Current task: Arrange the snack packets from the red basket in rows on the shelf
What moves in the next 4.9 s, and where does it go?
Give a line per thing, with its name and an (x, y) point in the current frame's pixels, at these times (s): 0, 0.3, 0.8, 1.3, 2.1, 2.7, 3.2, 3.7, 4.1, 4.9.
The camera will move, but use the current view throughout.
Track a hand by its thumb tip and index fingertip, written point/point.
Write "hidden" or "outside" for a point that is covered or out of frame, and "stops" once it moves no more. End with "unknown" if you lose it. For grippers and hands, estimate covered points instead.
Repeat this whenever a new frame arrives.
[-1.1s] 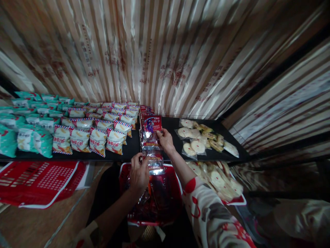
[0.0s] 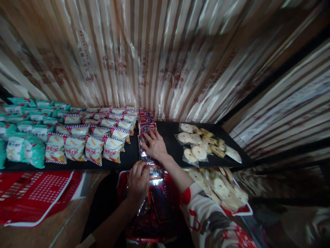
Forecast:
red and silver snack packet: (148, 140) (150, 140) (148, 139) (149, 139) (148, 141) (149, 139) (152, 147) stops
red and silver snack packet: hidden hidden hidden hidden hidden hidden hidden (157, 205) (158, 201) (163, 226)
left hand: (146, 171)/(150, 169) (147, 172)/(150, 171) (149, 175)/(152, 174) (150, 175)/(152, 173) (149, 176)/(152, 174) (148, 179)/(154, 172) (146, 215)/(154, 216) (161, 217)/(162, 213) (157, 213)/(158, 213) (158, 214)/(156, 213)
right hand: (142, 143)/(145, 133) (142, 143)/(145, 133) (140, 144)/(143, 134) (141, 144)/(143, 134) (141, 143)/(143, 133) (142, 140)/(145, 130) (180, 180)/(175, 178) (162, 211)/(160, 204) (162, 217)/(157, 212) outside/(162, 227)

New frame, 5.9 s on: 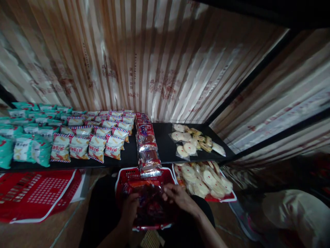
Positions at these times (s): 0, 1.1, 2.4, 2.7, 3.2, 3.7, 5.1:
red and silver snack packet: (146, 137) (146, 137) (146, 137) (146, 137) (146, 137) (151, 144) (146, 136)
red and silver snack packet: (151, 198) (145, 127) (147, 131) (146, 133) (147, 128) (135, 149) (137, 183)
left hand: (138, 203)/(139, 198) (145, 140)/(142, 134) (143, 141)/(143, 136) (142, 144)/(141, 139) (141, 132)/(138, 127) (130, 152)/(127, 152) (132, 183)/(131, 181)
right hand: (164, 189)/(163, 197) (151, 128)/(153, 132) (153, 129)/(151, 126) (152, 131)/(149, 128) (153, 124)/(151, 120) (153, 139)/(157, 140) (169, 176)/(168, 185)

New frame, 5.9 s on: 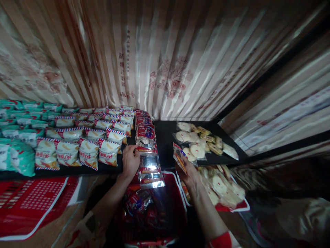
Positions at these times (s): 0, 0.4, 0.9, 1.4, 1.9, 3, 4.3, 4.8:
red and silver snack packet: (180, 159) (177, 165) (168, 165) (165, 160) (150, 173) (156, 164) (150, 155) (150, 155)
left hand: (136, 150)/(138, 146) (139, 151)/(142, 147) (146, 145)/(145, 138) (165, 176)/(161, 157) (150, 184)/(149, 171) (149, 171)/(144, 161) (141, 153)/(138, 144) (143, 147)/(138, 139)
right hand: (176, 153)/(178, 155) (177, 158)/(175, 159) (173, 158)/(172, 155) (166, 162)/(165, 154) (163, 177)/(167, 164) (160, 156)/(160, 154) (157, 150)/(155, 143) (156, 150)/(154, 143)

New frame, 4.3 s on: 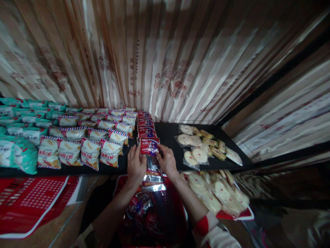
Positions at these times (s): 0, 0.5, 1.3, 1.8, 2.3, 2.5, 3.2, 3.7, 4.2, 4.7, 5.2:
red and silver snack packet: hidden hidden hidden hidden (154, 205) (154, 202) (148, 238) (141, 226) (158, 175) (151, 135) (149, 131)
left hand: (142, 155)/(140, 146) (145, 149)/(140, 140) (146, 148)/(140, 139) (143, 150)/(138, 141) (136, 223)/(141, 220) (139, 229)/(146, 229) (134, 238)/(134, 233) (130, 224)/(130, 219) (149, 174)/(143, 163) (145, 145)/(145, 139) (143, 138)/(144, 133)
right hand: (159, 153)/(157, 145) (158, 152)/(155, 145) (156, 141)/(157, 135) (166, 144)/(168, 138) (156, 219)/(158, 208) (159, 218)/(156, 218) outside (167, 235)/(158, 224) (165, 177)/(164, 172) (155, 133)/(155, 133) (154, 129)/(155, 130)

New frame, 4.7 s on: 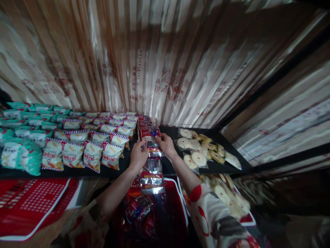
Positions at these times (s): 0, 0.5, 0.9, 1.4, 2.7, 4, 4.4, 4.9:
red and silver snack packet: (151, 138) (149, 134) (147, 134) (146, 134) (147, 137) (147, 137) hidden hidden
red and silver snack packet: hidden hidden hidden hidden (149, 220) (164, 193) (159, 138) (149, 123)
left hand: (145, 148)/(145, 142) (143, 141)/(144, 136) (144, 144)/(145, 138) (143, 144)/(145, 138) (140, 231)/(144, 212) (158, 199)/(159, 194) (152, 143)/(150, 135) (147, 129)/(150, 127)
right hand: (155, 136)/(155, 136) (153, 133)/(154, 134) (147, 133)/(147, 130) (151, 131)/(150, 128) (158, 224)/(156, 227) (171, 204)/(170, 192) (161, 135)/(164, 135) (152, 122)/(153, 122)

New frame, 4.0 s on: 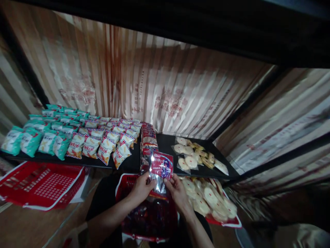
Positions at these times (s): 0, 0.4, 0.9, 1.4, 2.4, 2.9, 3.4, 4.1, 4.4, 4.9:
red and silver snack packet: (160, 174) (160, 139) (152, 129) (149, 129) (150, 131) stops
red and silver snack packet: hidden hidden hidden hidden hidden hidden (139, 205) (147, 212) (158, 205) (163, 164)
left hand: (156, 181)/(157, 179) (153, 143)/(152, 137) (150, 132)/(153, 132) (149, 134)/(151, 133) (158, 137)/(159, 136) (169, 191)/(176, 190) (132, 215)/(138, 213) (145, 215)/(146, 214) (154, 214)/(154, 213) (158, 173)/(158, 175)
right hand: (165, 179)/(165, 176) (161, 137)/(163, 138) (154, 128)/(155, 129) (153, 130)/(153, 129) (160, 135)/(160, 133) (170, 171)/(169, 168) unknown

